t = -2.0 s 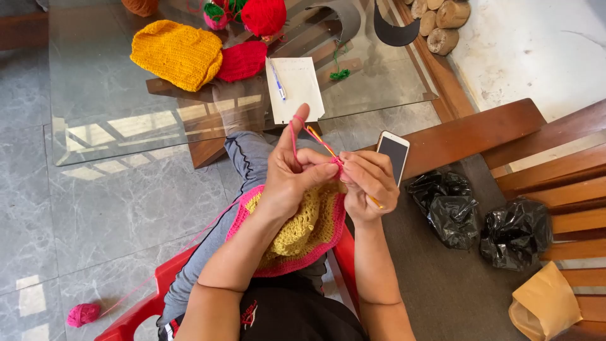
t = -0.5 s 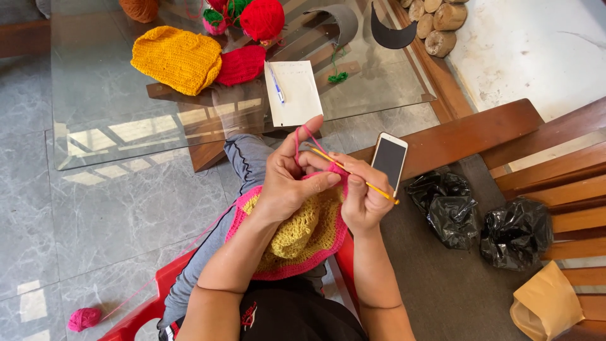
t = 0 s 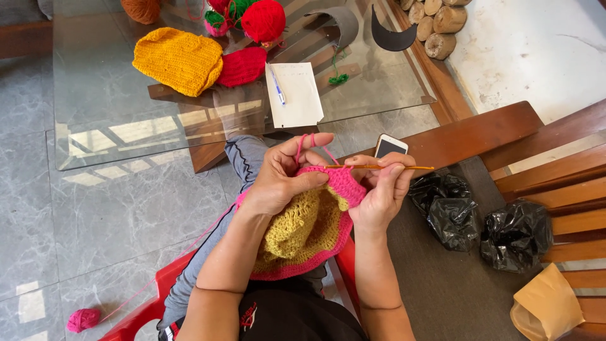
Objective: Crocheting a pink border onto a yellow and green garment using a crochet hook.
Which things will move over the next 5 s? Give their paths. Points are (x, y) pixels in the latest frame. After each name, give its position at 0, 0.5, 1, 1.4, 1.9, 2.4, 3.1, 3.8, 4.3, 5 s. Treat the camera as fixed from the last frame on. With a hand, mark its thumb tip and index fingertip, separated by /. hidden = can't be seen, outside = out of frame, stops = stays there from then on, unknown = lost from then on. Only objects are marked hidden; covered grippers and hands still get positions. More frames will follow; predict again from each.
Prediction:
gold crochet hook: (379, 168) (384, 185) (340, 182) (382, 197) (381, 170) (378, 175) (348, 175) (381, 186) (361, 183) (389, 203)
left hand: (329, 179)/(328, 137) (326, 172)/(327, 138) (326, 168)/(318, 125) (322, 165)/(316, 148) (336, 182)/(333, 167) (326, 199)/(306, 110) (334, 188)/(292, 111) (336, 180)/(299, 110) (330, 182)/(296, 109) (310, 195)/(327, 137)
right hand: (403, 168)/(386, 165) (389, 187)/(377, 181) (334, 194)/(334, 181) (388, 201)/(379, 190) (402, 168)/(385, 168) (397, 174)/(382, 174) (353, 182)/(349, 171) (393, 189)/(378, 182) (361, 193)/(356, 180) (403, 209)/(390, 201)

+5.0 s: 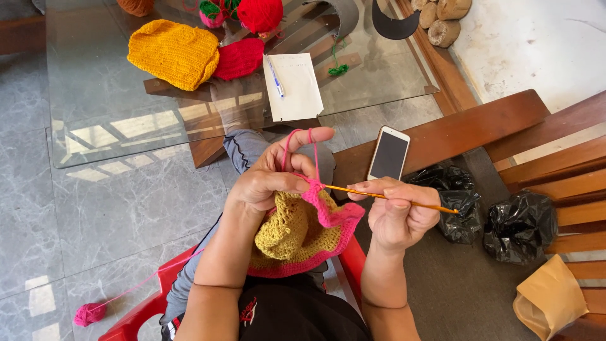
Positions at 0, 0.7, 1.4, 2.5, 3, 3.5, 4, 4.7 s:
gold crochet hook: (388, 198) (385, 194) (364, 173) (332, 174) (381, 197) (375, 169) (373, 163) (367, 160)
left hand: (307, 190)/(325, 130) (310, 192)/(323, 136) (323, 182)/(319, 123) (321, 164)/(303, 116) (314, 166)/(309, 135) (335, 179)/(308, 106) (310, 158)/(302, 105) (282, 139)/(308, 108)
right hand: (403, 204)/(389, 195) (403, 198)/(389, 191) (383, 179)/(375, 170) (322, 177)/(325, 175) (382, 198)/(376, 195) (390, 174)/(378, 167) (392, 161)/(380, 160) (391, 162)/(376, 164)

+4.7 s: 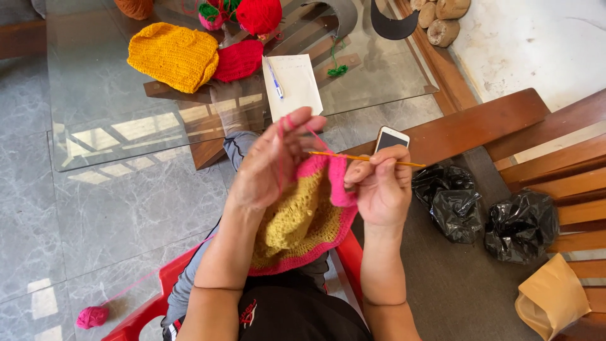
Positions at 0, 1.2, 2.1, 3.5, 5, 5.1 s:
gold crochet hook: (366, 159) (363, 175) (368, 163) (360, 186) (361, 163) (360, 160)
left hand: (280, 139)/(306, 108) (321, 170)/(315, 122) (331, 185)/(334, 141) (317, 175)/(303, 112) (323, 177)/(316, 126) (322, 181)/(315, 126)
right hand: (390, 162)/(375, 163) (372, 186)/(367, 175) (391, 159)/(375, 160) (363, 200)/(359, 182) (374, 169)/(365, 165) (383, 160)/(368, 158)

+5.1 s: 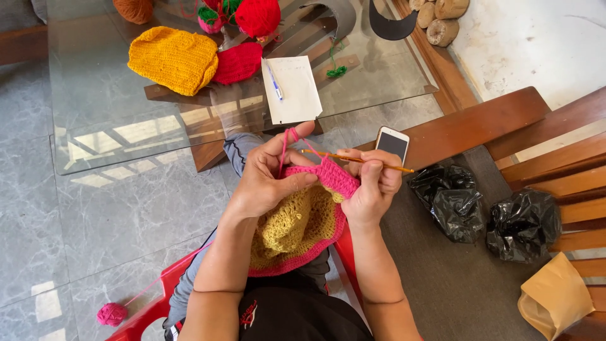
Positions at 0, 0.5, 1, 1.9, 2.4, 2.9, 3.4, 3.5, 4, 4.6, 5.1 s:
gold crochet hook: (358, 160) (358, 160) (366, 178) (374, 170) (327, 179) (368, 191) (362, 177) (357, 179) (338, 177) (373, 178) (340, 174)
left hand: (320, 182)/(312, 127) (321, 178)/(318, 127) (310, 177)/(307, 132) (309, 183)/(314, 152) (316, 163)/(301, 124) (306, 166)/(306, 150) (329, 174)/(303, 115) (325, 167)/(294, 111) (323, 184)/(303, 119) (313, 170)/(305, 129) (321, 176)/(304, 123)
right hand: (380, 160)/(366, 158) (381, 168)/(368, 163) (364, 173)/(358, 177) (401, 166)/(390, 165) (316, 185)/(322, 181) (368, 193)/(365, 186) (374, 183)/(365, 177) (367, 186)/(358, 179) (341, 190)/(338, 179) (392, 182)/(379, 179) (341, 188)/(343, 178)

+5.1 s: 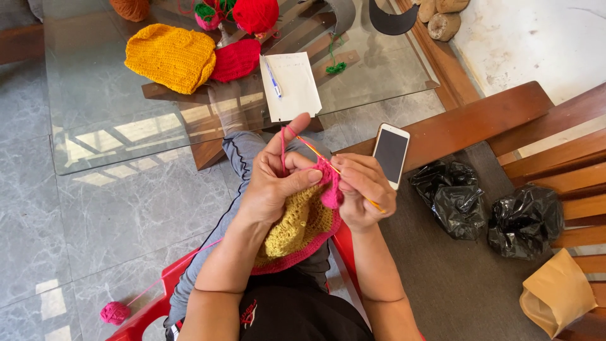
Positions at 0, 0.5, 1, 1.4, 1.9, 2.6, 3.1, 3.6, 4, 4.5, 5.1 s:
gold crochet hook: (339, 172) (365, 191) (366, 197) (379, 183) (341, 142) (331, 128) (335, 132) (325, 141) (328, 115) (353, 127) (353, 129)
yellow crochet piece with pink border: (296, 223) (292, 223) (298, 227) (297, 227) (308, 209) (314, 195) (318, 200) (306, 203) (305, 189) (299, 193) (295, 198)
left hand: (320, 174)/(302, 120) (303, 174)/(302, 138) (302, 182)/(311, 142) (318, 186)/(320, 146) (314, 150)/(316, 142) (304, 138)/(302, 131) (307, 144)/(304, 138) (295, 151)/(292, 142) (278, 121)/(277, 116) (329, 125)/(332, 119) (319, 150)/(314, 99)
right hand: (340, 186)/(342, 176) (371, 202)/(367, 187) (371, 208)/(367, 196) (393, 187)/(382, 180) (356, 161)/(364, 143) (383, 177)/(397, 174) (386, 177)/(405, 175) (308, 195)/(338, 153) (368, 144)/(368, 157) (355, 124)/(342, 115) (373, 131)/(356, 124)

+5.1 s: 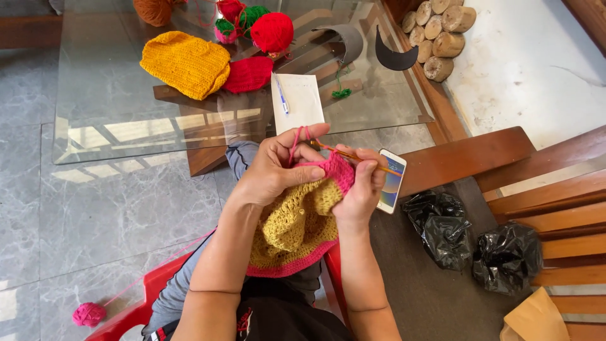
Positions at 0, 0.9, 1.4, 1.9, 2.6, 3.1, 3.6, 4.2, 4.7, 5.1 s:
gold crochet hook: (357, 159) (367, 187) (337, 184) (366, 201) (357, 180) (349, 182) (387, 192) (386, 177) (366, 190) (355, 179)
yellow crochet piece with pink border: (297, 220) (291, 225) (292, 222) (287, 223) (291, 229) (291, 230) (292, 228) (300, 222) (297, 231) (297, 229)
left hand: (325, 176)/(324, 128) (309, 178)/(317, 147) (327, 177)/(319, 128) (312, 174)/(313, 157) (335, 179)/(311, 117) (330, 189)/(300, 112) (323, 183)/(316, 125) (310, 155)/(310, 155) (345, 188)/(308, 123) (347, 178)/(303, 121)
right hand: (376, 164)/(360, 155) (363, 185)/(356, 178) (327, 189)/(329, 177) (357, 202)/(349, 186) (364, 184)/(349, 176) (352, 187)/(344, 178) (398, 197)/(381, 189) (402, 180)/(385, 173) (367, 194)/(356, 184) (355, 179)/(352, 172)

